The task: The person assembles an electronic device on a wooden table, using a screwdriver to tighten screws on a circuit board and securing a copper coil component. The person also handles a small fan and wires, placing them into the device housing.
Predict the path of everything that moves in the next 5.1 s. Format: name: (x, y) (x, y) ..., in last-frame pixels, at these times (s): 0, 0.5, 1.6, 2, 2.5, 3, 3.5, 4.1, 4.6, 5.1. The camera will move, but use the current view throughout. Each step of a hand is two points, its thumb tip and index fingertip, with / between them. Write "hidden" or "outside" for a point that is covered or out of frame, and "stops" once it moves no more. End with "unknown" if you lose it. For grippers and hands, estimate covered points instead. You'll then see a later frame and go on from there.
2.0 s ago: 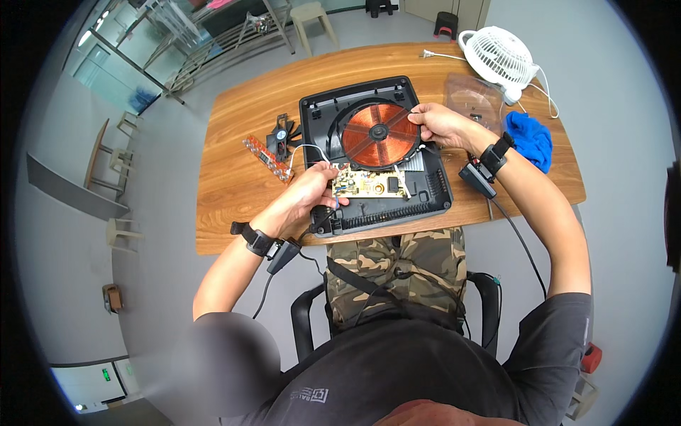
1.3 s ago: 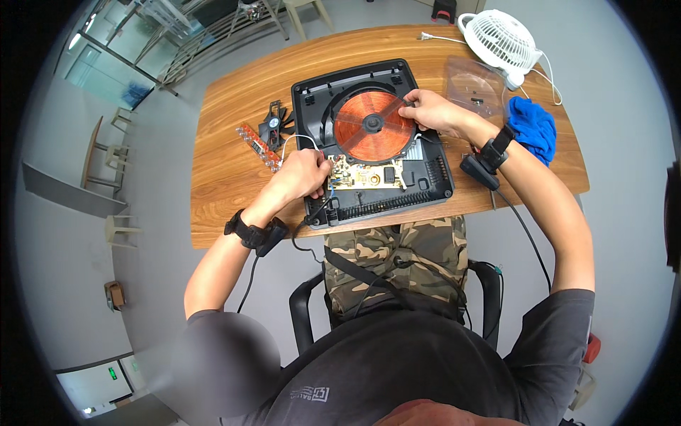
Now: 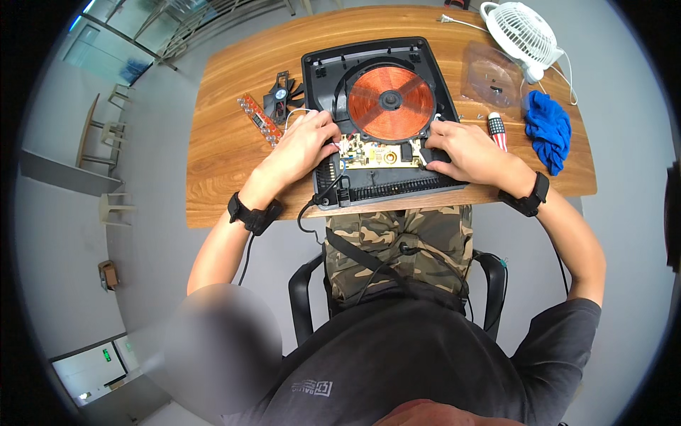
right hand: (434, 169)/(434, 151) (440, 162)/(435, 145) (441, 168)/(439, 149) stops

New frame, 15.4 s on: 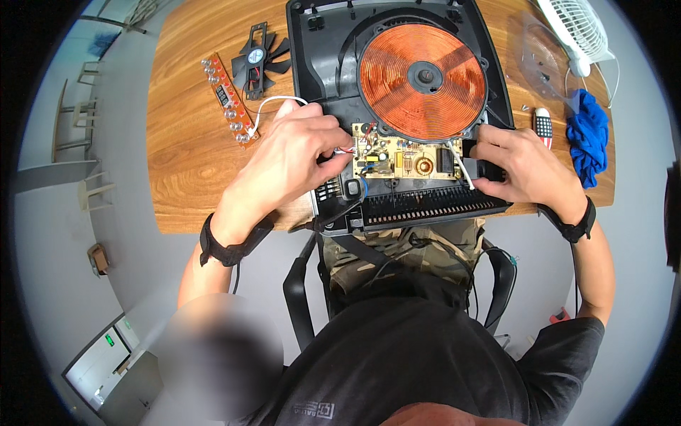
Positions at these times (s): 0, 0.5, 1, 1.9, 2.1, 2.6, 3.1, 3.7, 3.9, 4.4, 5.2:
left hand: (342, 157)/(343, 149) (339, 155)/(341, 149) (341, 155)/(339, 150) (336, 155)/(341, 146) (337, 155)/(342, 146) (341, 152)/(342, 145) (342, 153)/(344, 145) (340, 155)/(341, 147) (339, 154)/(341, 147) (337, 154)/(339, 147) (336, 149)/(330, 142)
right hand: (480, 184)/(484, 160) (480, 181)/(483, 158) (480, 175)/(481, 153) (478, 172)/(479, 150) (479, 172)/(480, 151) (480, 170)/(481, 149) (481, 170)/(480, 149) (480, 170)/(480, 148) (479, 170)/(479, 148) (476, 170)/(476, 145) (561, 144)/(562, 137)

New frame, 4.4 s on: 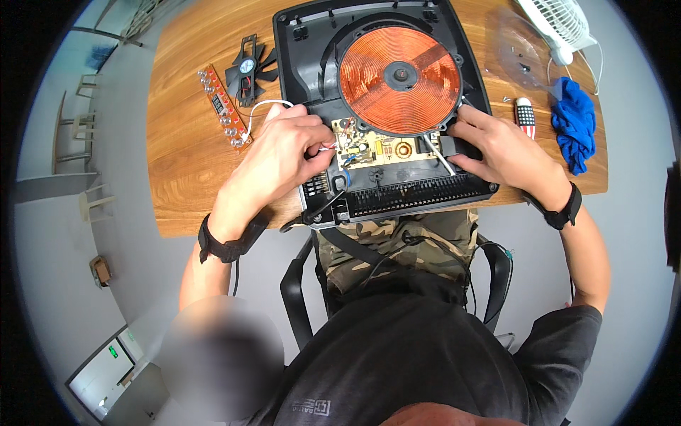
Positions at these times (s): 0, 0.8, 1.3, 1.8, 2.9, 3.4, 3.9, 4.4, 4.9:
stars-and-stripes screwdriver: (527, 121) (527, 121) (523, 140) (517, 140) (570, 153) (565, 154) (591, 133) (445, 37) (353, 45)
left hand: (326, 153)/(327, 147) (324, 148)/(319, 143) (323, 140)/(319, 132) (327, 134)/(321, 127) (499, 109)/(497, 99) (499, 114)/(494, 102) (493, 73)/(477, 65) (335, 108)/(340, 99) (346, 119)/(347, 111)
right hand: (460, 162)/(458, 138) (544, 131)/(545, 124) (518, 114)/(535, 111) (503, 115)/(522, 117) (564, 120)/(572, 129) (561, 120)/(567, 125) (587, 91)/(584, 86) outside (312, 3)/outside

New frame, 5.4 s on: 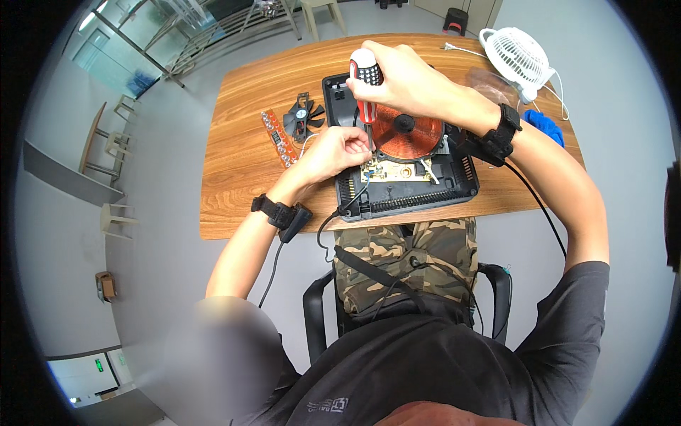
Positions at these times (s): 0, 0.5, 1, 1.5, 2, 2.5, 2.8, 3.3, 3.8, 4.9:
stars-and-stripes screwdriver: (367, 106) (371, 103) (367, 107) (378, 114) (367, 128) (361, 137) (360, 141) (360, 143) (359, 144) (365, 151)
small metal screw: (371, 154) (370, 153) (366, 151) (376, 158) (363, 167) (354, 170) (354, 172) (354, 173) (354, 174) hidden
left hand: (368, 155)/(366, 154) (373, 155)/(373, 150) (366, 153)/(367, 146) (353, 177)/(364, 157) (359, 178)/(363, 166) stops
right hand: (350, 87)/(361, 69) (352, 83)/(368, 69) (352, 90)/(365, 71) (362, 97)/(373, 77) (354, 114)/(366, 95) (352, 133)/(363, 114) (351, 137)/(362, 116) (351, 142)/(359, 119) (355, 150)/(356, 125) (352, 137)/(359, 120)

